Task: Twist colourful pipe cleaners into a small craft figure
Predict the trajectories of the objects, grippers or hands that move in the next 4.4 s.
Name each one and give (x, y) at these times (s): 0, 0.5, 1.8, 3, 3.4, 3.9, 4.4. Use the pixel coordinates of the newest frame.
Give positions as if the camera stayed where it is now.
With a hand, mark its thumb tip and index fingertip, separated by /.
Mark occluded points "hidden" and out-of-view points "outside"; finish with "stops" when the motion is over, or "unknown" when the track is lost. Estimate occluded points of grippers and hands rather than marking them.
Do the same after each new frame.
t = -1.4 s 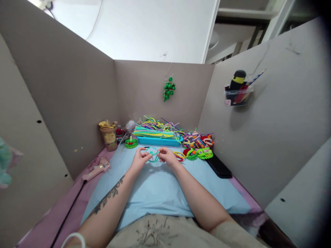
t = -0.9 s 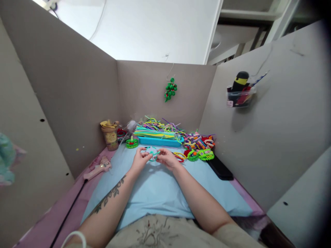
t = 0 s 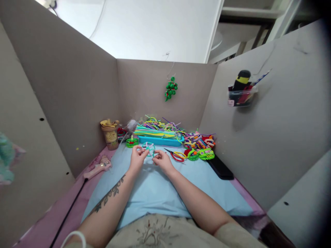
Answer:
turquoise pipe cleaner figure: (151, 151) (150, 153) (151, 153) (154, 157) (154, 157) (151, 152) (147, 151)
left hand: (149, 151)/(141, 148) (148, 150)/(141, 148) (150, 151)/(143, 150) (154, 155)/(146, 151) (154, 156)/(147, 151) (150, 151)/(142, 149) (146, 149)/(138, 148)
right hand: (153, 159)/(153, 153) (152, 161)/(151, 153) (154, 161)/(150, 152) (157, 154)/(155, 156) (157, 154)/(156, 156) (157, 152)/(157, 149) (155, 158)/(152, 160)

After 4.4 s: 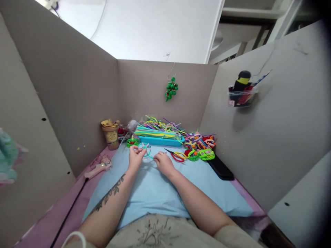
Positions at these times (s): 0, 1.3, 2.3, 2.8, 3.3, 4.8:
turquoise pipe cleaner figure: (147, 152) (155, 157) (156, 155) (155, 156) (157, 154) (154, 154)
left hand: (146, 149)/(138, 148) (156, 157)/(149, 152) (155, 156)/(150, 151) (155, 157)/(150, 153) (153, 155)/(148, 149) (155, 154)/(148, 149)
right hand: (155, 158)/(153, 160) (158, 152)/(159, 154) (157, 153)/(157, 155) (156, 154)/(157, 156) (160, 150)/(160, 154) (159, 151)/(159, 155)

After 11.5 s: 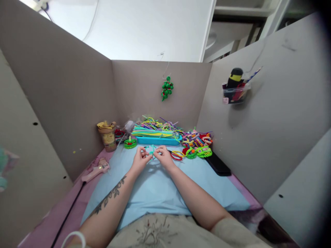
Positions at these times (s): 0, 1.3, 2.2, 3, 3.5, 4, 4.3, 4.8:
right hand: (154, 153)/(155, 155) (157, 151)/(157, 154) (154, 151)/(154, 154) (160, 151)/(157, 150) (159, 152)/(158, 151) (157, 153)/(154, 153) (156, 154)/(154, 153) (155, 160)/(151, 153)

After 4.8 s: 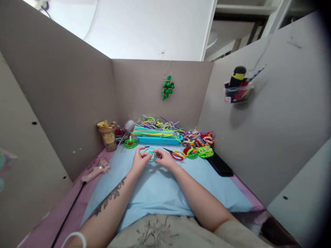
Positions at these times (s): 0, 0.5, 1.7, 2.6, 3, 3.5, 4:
left hand: (152, 154)/(145, 149) (152, 154)/(145, 149) (153, 155)/(147, 152) (154, 157)/(147, 153) (154, 158)/(148, 155) (155, 159)/(149, 155) (150, 153)/(143, 151)
right hand: (156, 160)/(152, 153) (154, 157)/(153, 152) (156, 153)/(155, 155) (156, 155)/(155, 155) (156, 156)/(155, 157) (156, 157)/(156, 159) (154, 154)/(153, 154)

